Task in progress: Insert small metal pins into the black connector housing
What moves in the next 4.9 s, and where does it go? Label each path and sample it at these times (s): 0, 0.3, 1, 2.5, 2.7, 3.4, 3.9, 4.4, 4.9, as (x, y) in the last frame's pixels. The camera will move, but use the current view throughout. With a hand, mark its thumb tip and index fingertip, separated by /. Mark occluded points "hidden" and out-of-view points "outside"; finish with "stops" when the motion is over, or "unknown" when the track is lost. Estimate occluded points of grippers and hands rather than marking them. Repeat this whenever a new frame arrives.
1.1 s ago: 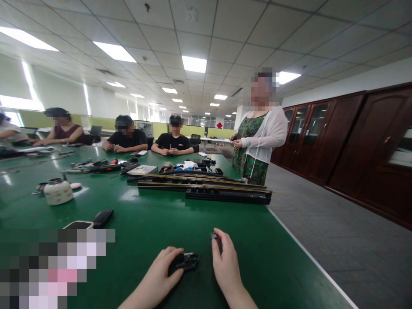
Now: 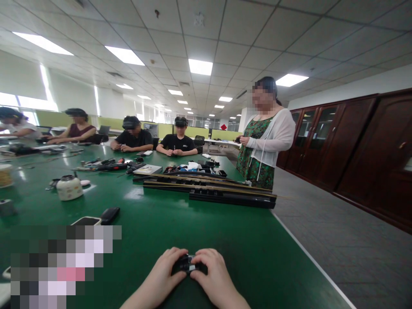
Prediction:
right hand: (193, 272)/(190, 266) (197, 275)/(191, 260) (199, 271)/(194, 257) (199, 270)/(194, 256) (200, 270)/(195, 256) (198, 269)/(194, 256) (195, 270)/(192, 257) (194, 271)/(191, 263) (194, 268)/(192, 261)

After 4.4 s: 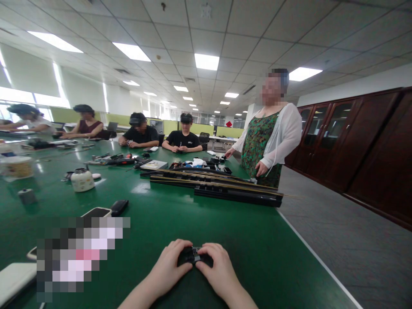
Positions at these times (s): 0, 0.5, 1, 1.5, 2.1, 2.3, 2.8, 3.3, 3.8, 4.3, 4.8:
small metal-tipped plug: (197, 256) (198, 255) (203, 249) (209, 241) (213, 239) (214, 237) (205, 247) (197, 255) stops
right hand: (199, 264)/(196, 256) (199, 261)/(197, 254) (205, 254)/(202, 247) (210, 244)/(209, 237) (214, 241)/(213, 234) (216, 240)/(215, 231) (207, 252)/(203, 245) (199, 259)/(194, 254) (200, 264)/(194, 252) (204, 263)/(198, 247) (204, 262)/(197, 248)

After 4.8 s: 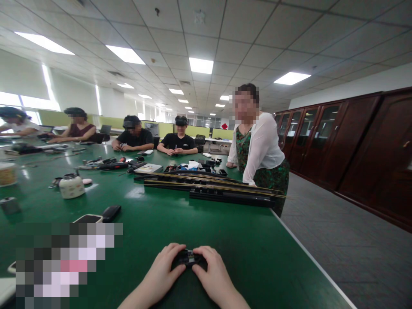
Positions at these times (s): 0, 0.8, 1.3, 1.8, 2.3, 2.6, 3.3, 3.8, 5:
small metal-tipped plug: (192, 259) (192, 259) (191, 258) (192, 262) (194, 258) (197, 253) (210, 241) (212, 239) (209, 241)
right hand: (198, 267)/(192, 253) (198, 267)/(191, 255) (197, 268)/(191, 255) (196, 269)/(192, 259) (197, 262)/(193, 257) (200, 257)/(197, 250) (210, 243)/(209, 235) (213, 241)/(211, 233) (210, 244)/(209, 235)

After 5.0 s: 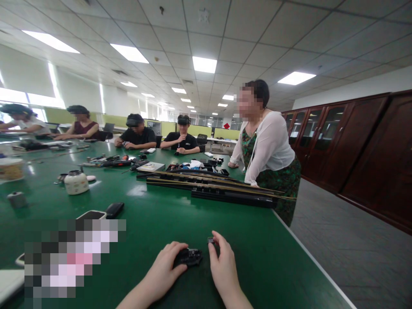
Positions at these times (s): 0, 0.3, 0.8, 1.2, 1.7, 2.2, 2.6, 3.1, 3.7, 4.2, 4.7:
small metal-tipped plug: (211, 239) (195, 254) (193, 260) (193, 259) (193, 254) (193, 252) (192, 255) (194, 254) stops
left hand: (182, 266)/(190, 248) (182, 266)/(189, 249) (182, 266)/(189, 249) (181, 265)/(189, 246) (182, 260)/(188, 245) (185, 262)/(191, 241) (185, 266)/(190, 247) (186, 265)/(190, 244) (187, 260)/(189, 247) (186, 261)/(189, 247) (187, 256)/(189, 242)
right hand: (212, 243)/(211, 234) (198, 259)/(195, 253) (194, 266)/(190, 259) (198, 269)/(192, 252) (200, 261)/(197, 247) (199, 258)/(199, 245) (199, 261)/(197, 242) (200, 260)/(197, 242) (200, 256)/(197, 245) stops

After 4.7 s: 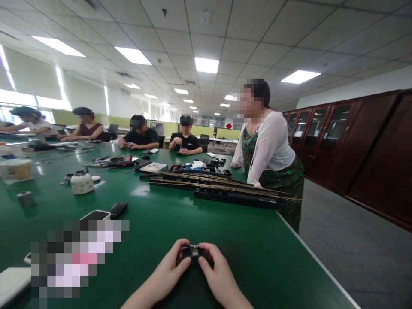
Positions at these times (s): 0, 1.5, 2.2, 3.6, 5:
small metal-tipped plug: (196, 253) (196, 255) (197, 256) (220, 239) (206, 249)
left hand: (190, 258)/(191, 244) (189, 264)/(192, 245) (189, 263)/(194, 246) (184, 265)/(190, 250) (184, 266)/(192, 250)
right hand: (201, 259)/(197, 248) (199, 263)/(196, 253) (199, 262)/(196, 255) (220, 241)/(220, 234) (208, 253)/(205, 246)

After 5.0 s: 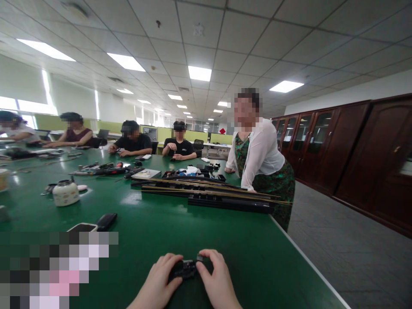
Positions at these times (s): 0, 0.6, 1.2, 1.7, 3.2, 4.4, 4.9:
small metal-tipped plug: (200, 258) (195, 258) (187, 274) (187, 275) (190, 266) (193, 269) (193, 268)
left hand: (177, 279)/(185, 260) (176, 280)/(186, 260) (177, 281)/(185, 262) (178, 280)/(186, 261) (186, 272)/(185, 252) (189, 274)/(188, 257) (190, 273)/(189, 256)
right hand: (202, 263)/(199, 256) (198, 263)/(196, 254) (189, 281)/(184, 270) (191, 286)/(184, 271) (194, 272)/(191, 261) (195, 278)/(192, 264) (196, 277)/(192, 265)

